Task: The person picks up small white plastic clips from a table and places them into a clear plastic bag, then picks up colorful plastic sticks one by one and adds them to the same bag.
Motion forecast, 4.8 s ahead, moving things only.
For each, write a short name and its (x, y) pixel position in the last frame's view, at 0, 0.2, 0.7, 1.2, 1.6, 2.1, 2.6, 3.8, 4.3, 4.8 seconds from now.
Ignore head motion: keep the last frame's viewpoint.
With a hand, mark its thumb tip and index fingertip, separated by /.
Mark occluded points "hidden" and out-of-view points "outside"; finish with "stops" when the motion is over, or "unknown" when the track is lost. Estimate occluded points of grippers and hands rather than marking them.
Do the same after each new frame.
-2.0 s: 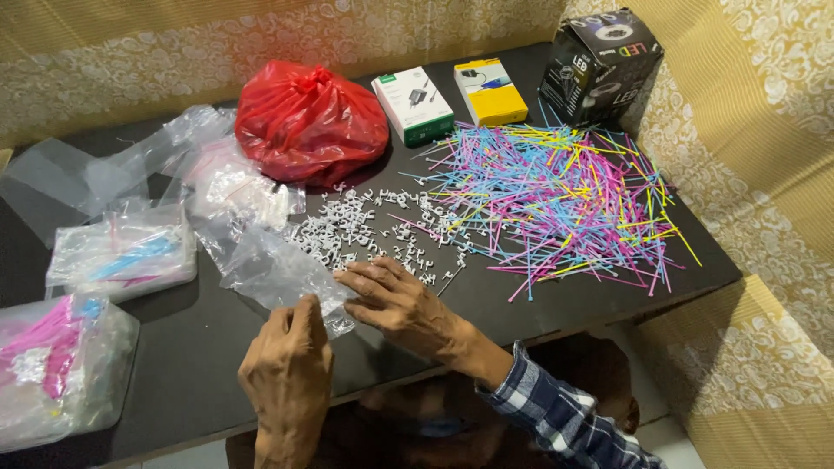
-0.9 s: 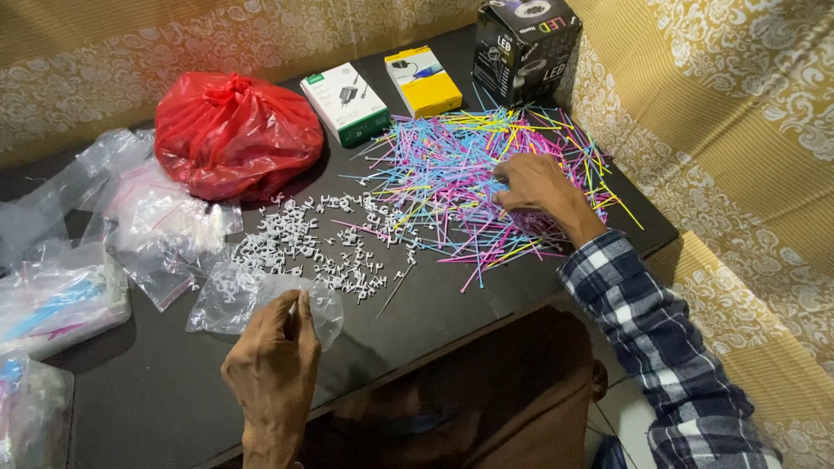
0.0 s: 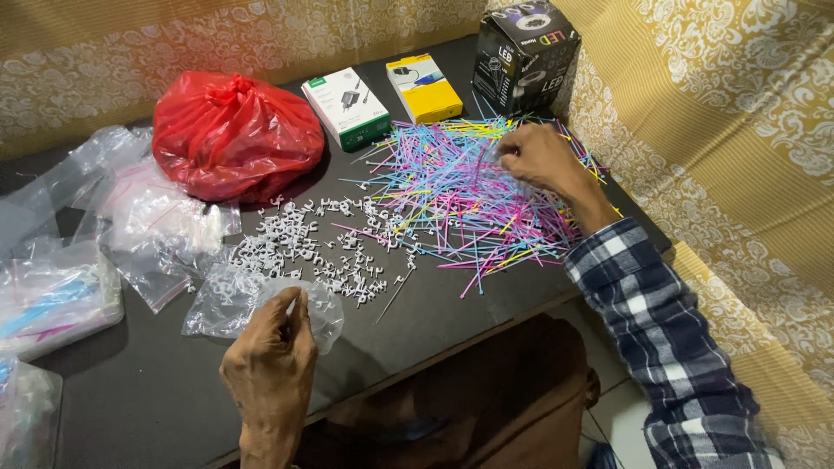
yellow plastic sticks: hidden hidden hidden hidden hidden (503, 146) (506, 163) hidden hidden (474, 130)
left hand: (303, 303)/(298, 293) (308, 304)/(301, 292) (309, 298)/(306, 292) (309, 298)/(306, 291) (310, 298)/(307, 293) (310, 300)/(309, 294) (308, 301)/(308, 295) (313, 290)/(310, 286) (318, 296)/(312, 291) (307, 300)/(302, 292)
right hand: (505, 160)/(497, 159) (497, 162)/(493, 159) (498, 181)/(500, 171) (490, 181)/(486, 177) (491, 167)/(494, 159) (494, 151)/(495, 150) (494, 168)/(497, 165) (491, 199)/(487, 189) (487, 146)/(484, 131) (479, 136)/(481, 127)

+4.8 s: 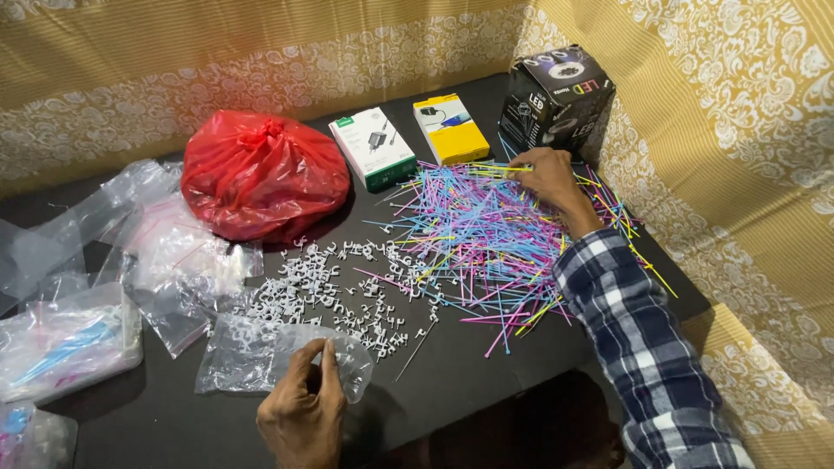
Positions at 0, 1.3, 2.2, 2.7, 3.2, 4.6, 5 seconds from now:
clear plastic bag: (284, 360) (284, 368) (288, 365) (283, 367) (285, 367) (269, 375) (262, 381)
yellow plastic sticks: (502, 169) hidden hidden hidden hidden (451, 267) (336, 364)
left hand: (329, 349)/(325, 342) (331, 358)/(327, 355) (333, 358)/(328, 354) (330, 361)/(327, 355) (328, 358)/(328, 357) (312, 350)/(315, 354) (306, 354)/(315, 364)
right hand: (506, 176)/(509, 166) (502, 250)/(502, 247) (527, 254)/(507, 238) (509, 246)/(508, 254) (524, 248)/(522, 249) (487, 268)/(472, 262) (365, 353)/(355, 354)

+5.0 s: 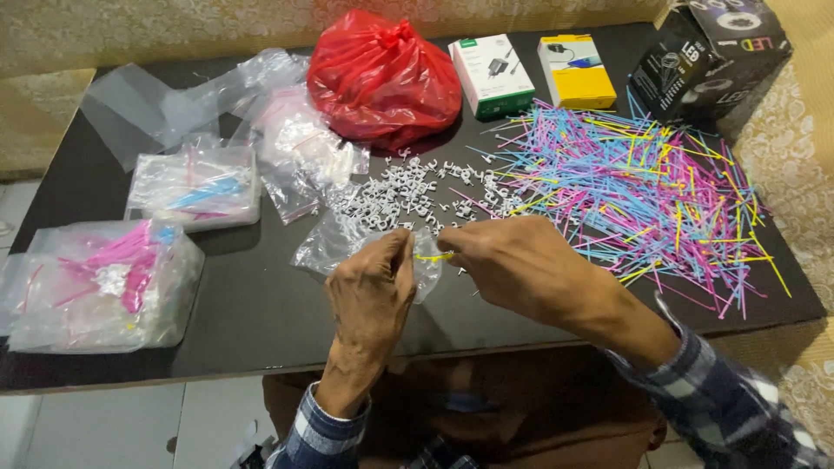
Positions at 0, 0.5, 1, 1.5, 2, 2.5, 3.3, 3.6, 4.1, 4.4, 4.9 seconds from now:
yellow plastic sticks: (433, 257) (400, 277) (403, 278) (411, 275) (398, 278) (388, 275) (392, 280) (389, 278) (396, 280) stops
yellow plastic sticks: hidden hidden hidden hidden hidden (664, 138) (634, 176) (639, 174) (647, 176) (644, 178) (637, 182)
left hand: (406, 242)/(411, 253) (393, 240)/(399, 239) (404, 247)/(405, 241) (413, 243)/(410, 237) (398, 247)/(397, 243) (387, 249)/(387, 242) (392, 249)/(389, 244) (389, 251)/(388, 242) (396, 254)/(394, 245) stops
right hand: (460, 254)/(452, 252) (420, 251)/(404, 247) (632, 205)/(629, 204) (687, 218)/(682, 224) (683, 176)/(664, 158) (667, 163)/(659, 162) (624, 193)/(634, 202) (644, 191)/(648, 184) (645, 197)/(653, 183) (673, 189)/(663, 177) (663, 191)/(659, 182)

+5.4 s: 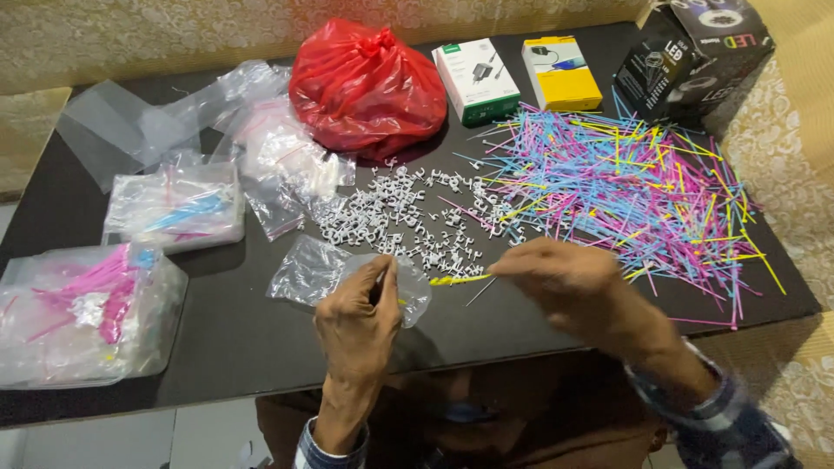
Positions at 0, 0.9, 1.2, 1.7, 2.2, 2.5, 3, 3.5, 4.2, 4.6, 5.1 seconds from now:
clear plastic bag: (349, 280) (351, 284) (346, 285) (333, 282) (332, 286) (330, 285) (342, 281) (373, 278) (376, 283) stops
yellow plastic sticks: hidden hidden hidden (587, 130) (653, 123) (640, 137) (626, 132) (547, 228) (556, 239) (563, 232) (520, 243)
left hand: (390, 268)/(394, 259) (380, 271)/(375, 261) (378, 273)/(373, 268) (368, 269)/(362, 262) (369, 270)/(361, 268) (361, 269)/(360, 267) (378, 262)/(378, 262) (427, 266)/(424, 253) (435, 274)/(433, 264) (439, 276)/(441, 275) (439, 271)/(440, 272)
right hand: (537, 288)/(496, 273) (462, 278)/(452, 265) (633, 151)/(626, 150) (613, 151)/(606, 148) (652, 124)/(656, 121) (635, 153)/(638, 149) (635, 134)/(637, 133) (573, 240)/(552, 233) (552, 240)/(544, 226) (567, 239)/(564, 226) (536, 258)/(534, 250)

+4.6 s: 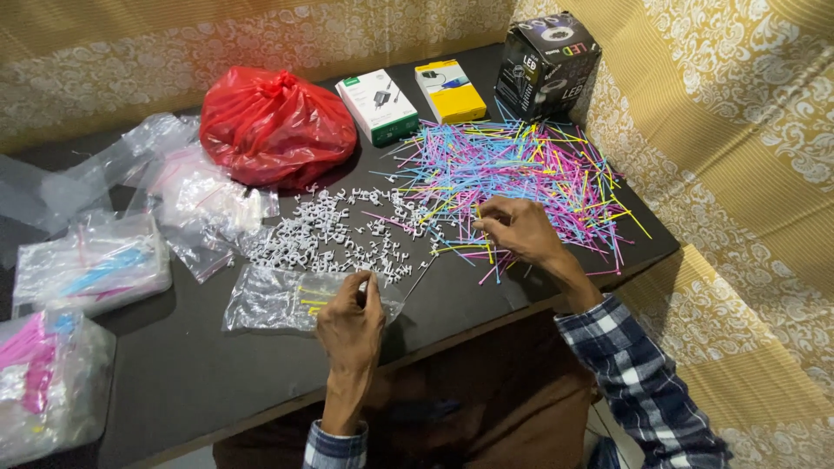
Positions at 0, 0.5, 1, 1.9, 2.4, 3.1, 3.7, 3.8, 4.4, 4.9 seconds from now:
clear plastic bag: (311, 301) (317, 300) (323, 302) (347, 291) (384, 278) (388, 271) (379, 270) (379, 270) (368, 272) (364, 273)
yellow plastic sticks: (474, 223) (447, 243) (449, 244) (461, 248) (431, 277) hidden hidden hidden hidden hidden
left hand: (373, 281)/(376, 280) (372, 277)/(374, 277) (382, 276)/(383, 277) (395, 265)/(397, 264) (422, 254)/(425, 255) (433, 243)/(434, 246) (422, 247)/(426, 247) (419, 247)/(424, 247) (407, 253)/(412, 253) (405, 254)/(408, 254)
right hand: (478, 228)/(474, 218) (463, 253)/(460, 246) (466, 252)/(463, 248) (466, 245)/(469, 235) (445, 270)/(434, 252) (588, 218)/(569, 204) (534, 197)/(531, 198) (525, 193)/(521, 194) (523, 241)/(518, 231) (525, 196)/(534, 175)

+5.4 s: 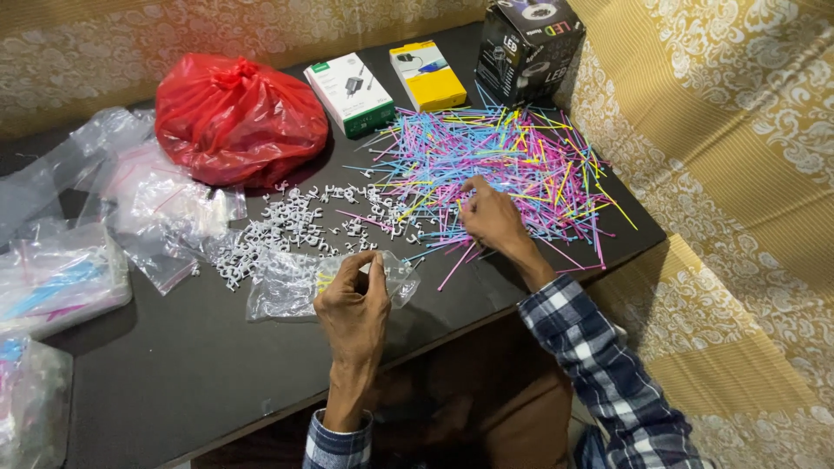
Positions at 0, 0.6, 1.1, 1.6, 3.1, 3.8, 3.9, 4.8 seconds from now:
clear plastic bag: (332, 285) (324, 282) (319, 280) (319, 283) (326, 279) (322, 281) (332, 284) (344, 267)
yellow plastic stick: (417, 205) (417, 205) (411, 207) (411, 210) (402, 252) (376, 268) (380, 267) hidden
left hand: (377, 262)/(382, 261) (370, 262)/(375, 260) (368, 265)/(372, 261) (374, 270)/(377, 266) (372, 245)/(377, 245) (361, 235)/(363, 234) (363, 231)/(365, 230) (388, 224)/(393, 223)
right hand: (459, 219)/(460, 196) (469, 204)/(466, 199) (431, 210)/(421, 209) (424, 209)/(418, 207) (437, 252)/(411, 236) (377, 253)/(373, 249) (392, 253)/(374, 241) (493, 206)/(492, 200)

